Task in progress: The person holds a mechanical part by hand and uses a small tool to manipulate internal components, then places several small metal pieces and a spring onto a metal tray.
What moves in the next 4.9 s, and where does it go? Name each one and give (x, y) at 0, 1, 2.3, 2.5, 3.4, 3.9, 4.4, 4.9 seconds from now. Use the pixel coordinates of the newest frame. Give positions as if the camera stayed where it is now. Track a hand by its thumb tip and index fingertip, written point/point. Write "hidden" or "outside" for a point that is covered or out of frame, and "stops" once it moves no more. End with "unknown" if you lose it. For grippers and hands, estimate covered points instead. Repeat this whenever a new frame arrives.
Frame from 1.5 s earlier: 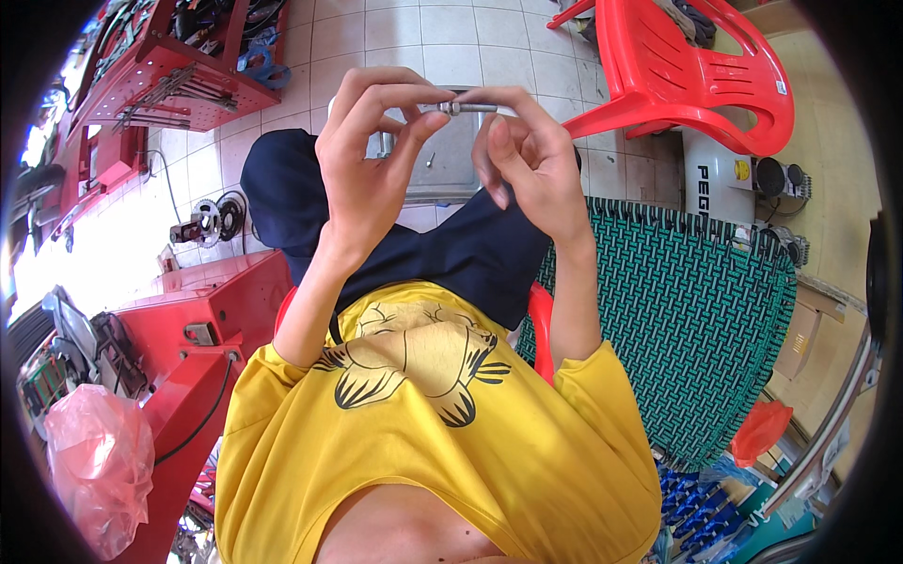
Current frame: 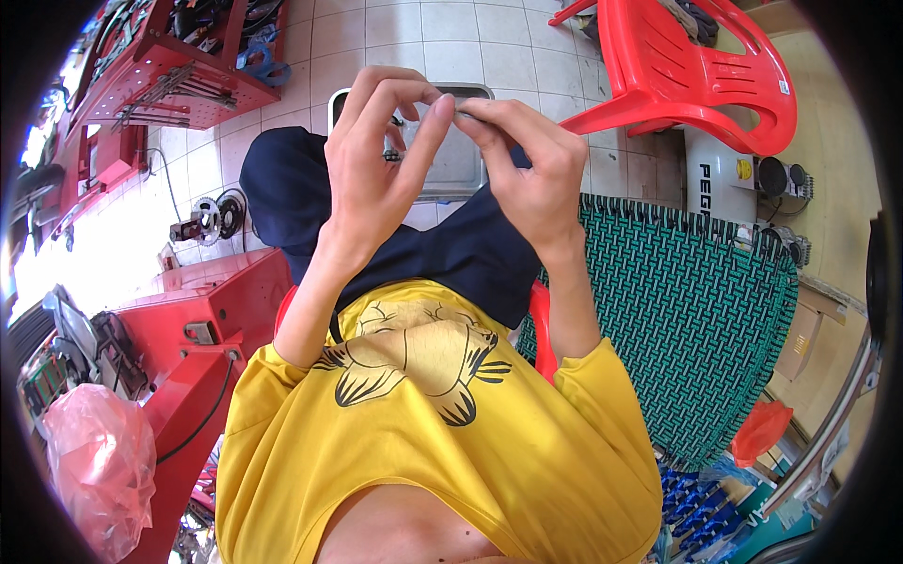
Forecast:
steel bolt with fitted nut: (463, 109) (465, 120) (433, 162) stops
long steel bolt: hidden hidden (391, 178) (389, 178) (411, 166) (403, 153) (402, 152) (397, 145)
left hand: (445, 111)/(438, 98) (449, 112)/(443, 114) (391, 189)/(381, 176) (390, 190)/(380, 178) (407, 172)/(396, 174) (400, 156)/(395, 165) (399, 157)/(394, 165) (396, 149)/(392, 155)
right hand: (466, 119)/(469, 110) (463, 123)/(468, 128) (437, 171)/(437, 166) (436, 174)/(434, 169) (417, 158)/(416, 163) (425, 120)/(434, 113) (423, 114)/(434, 109) (414, 119)/(421, 116)

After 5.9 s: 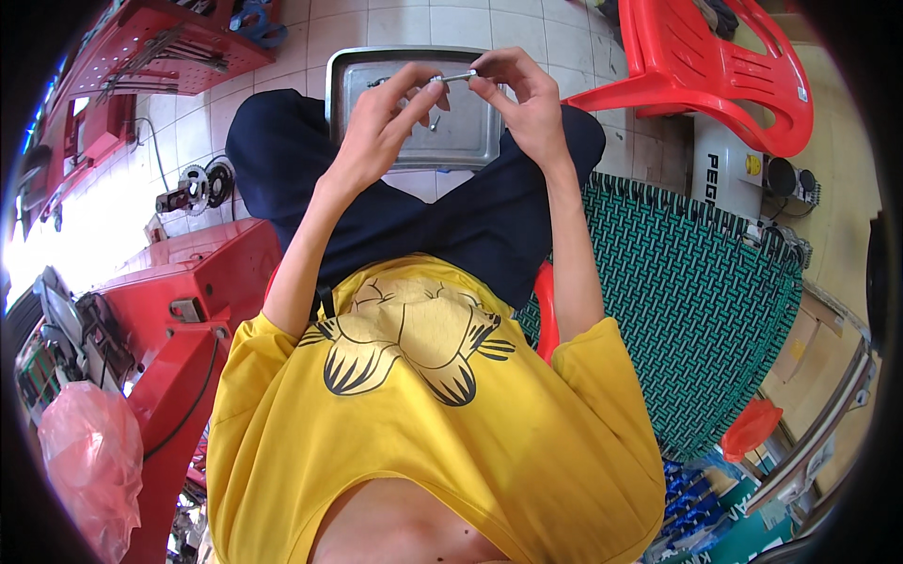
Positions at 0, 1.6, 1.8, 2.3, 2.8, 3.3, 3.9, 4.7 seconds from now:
small steel nut: (473, 73) (473, 81) (471, 82) (472, 86) stops
left hand: (437, 90)/(441, 90) (424, 80)/(443, 97) (425, 81)/(444, 101) (424, 81)/(441, 108) (430, 94)/(422, 87) (423, 99)/(434, 80) (423, 99)/(429, 79) (429, 100)/(431, 87)
right hand: (468, 82)/(473, 66) (462, 92)/(476, 73) (463, 92)/(474, 75) (462, 96)/(477, 79) (460, 100)/(474, 87) (469, 93)/(466, 104) (461, 94)/(464, 85) (459, 101)/(466, 90)

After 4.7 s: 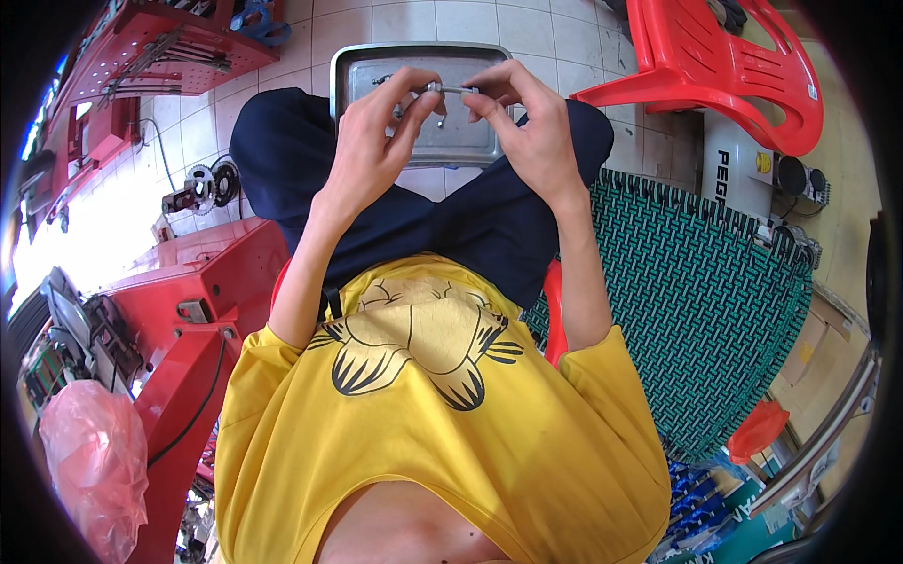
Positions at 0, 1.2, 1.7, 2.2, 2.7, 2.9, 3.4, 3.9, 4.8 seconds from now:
long steel bolt: (451, 89) (444, 80) (451, 88) (453, 91) (450, 89) (453, 87) (460, 90) (464, 87) (472, 86)
left hand: (433, 100)/(435, 86) (425, 89)/(431, 85) (432, 93)/(440, 87) (434, 93)/(439, 90) (434, 92)/(442, 89) (435, 91)/(443, 88) (440, 100)/(447, 88) (445, 95)/(440, 87) (460, 112)/(448, 98)
right hand: (464, 101)/(471, 89) (456, 145)/(459, 98) (464, 115)/(475, 84) (455, 140)/(467, 99) (465, 145)/(468, 108) (468, 121)/(479, 92) (473, 100)/(477, 98) (475, 99)/(480, 88) (480, 98)/(481, 85)

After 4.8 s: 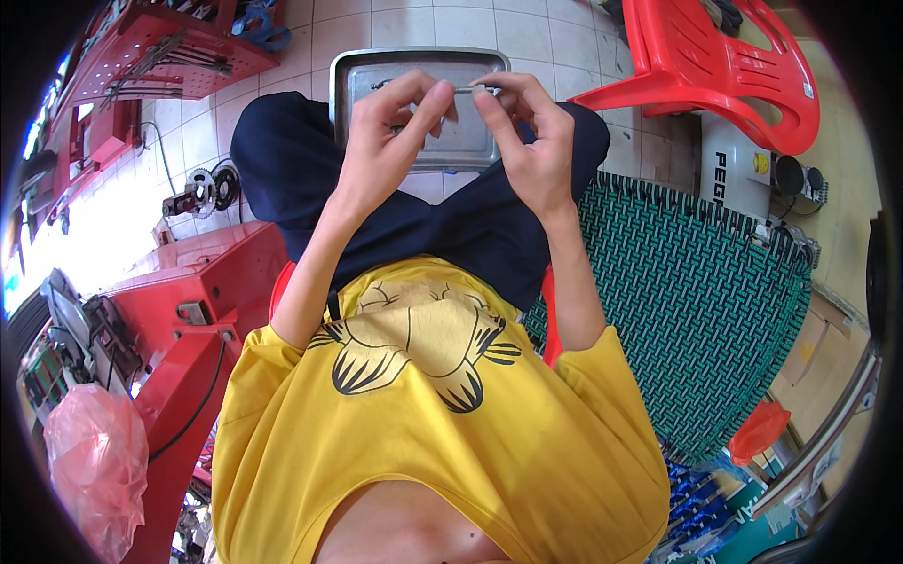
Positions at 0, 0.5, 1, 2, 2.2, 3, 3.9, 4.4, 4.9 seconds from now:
left hand: (457, 114)/(445, 100) (469, 102)/(457, 88) (436, 81)/(444, 101) (458, 98)/(450, 89) (449, 93)/(442, 97) (449, 101)/(440, 88) (441, 109)/(440, 88) (454, 103)/(443, 94) (455, 113)/(447, 100)
right hand: (475, 100)/(477, 87) (480, 100)/(484, 87) (484, 100)/(487, 89) (475, 101)/(481, 92) (475, 103)/(480, 94) (454, 131)/(469, 87) (464, 133)/(470, 99) (471, 111)/(478, 99) (470, 102)/(482, 90)

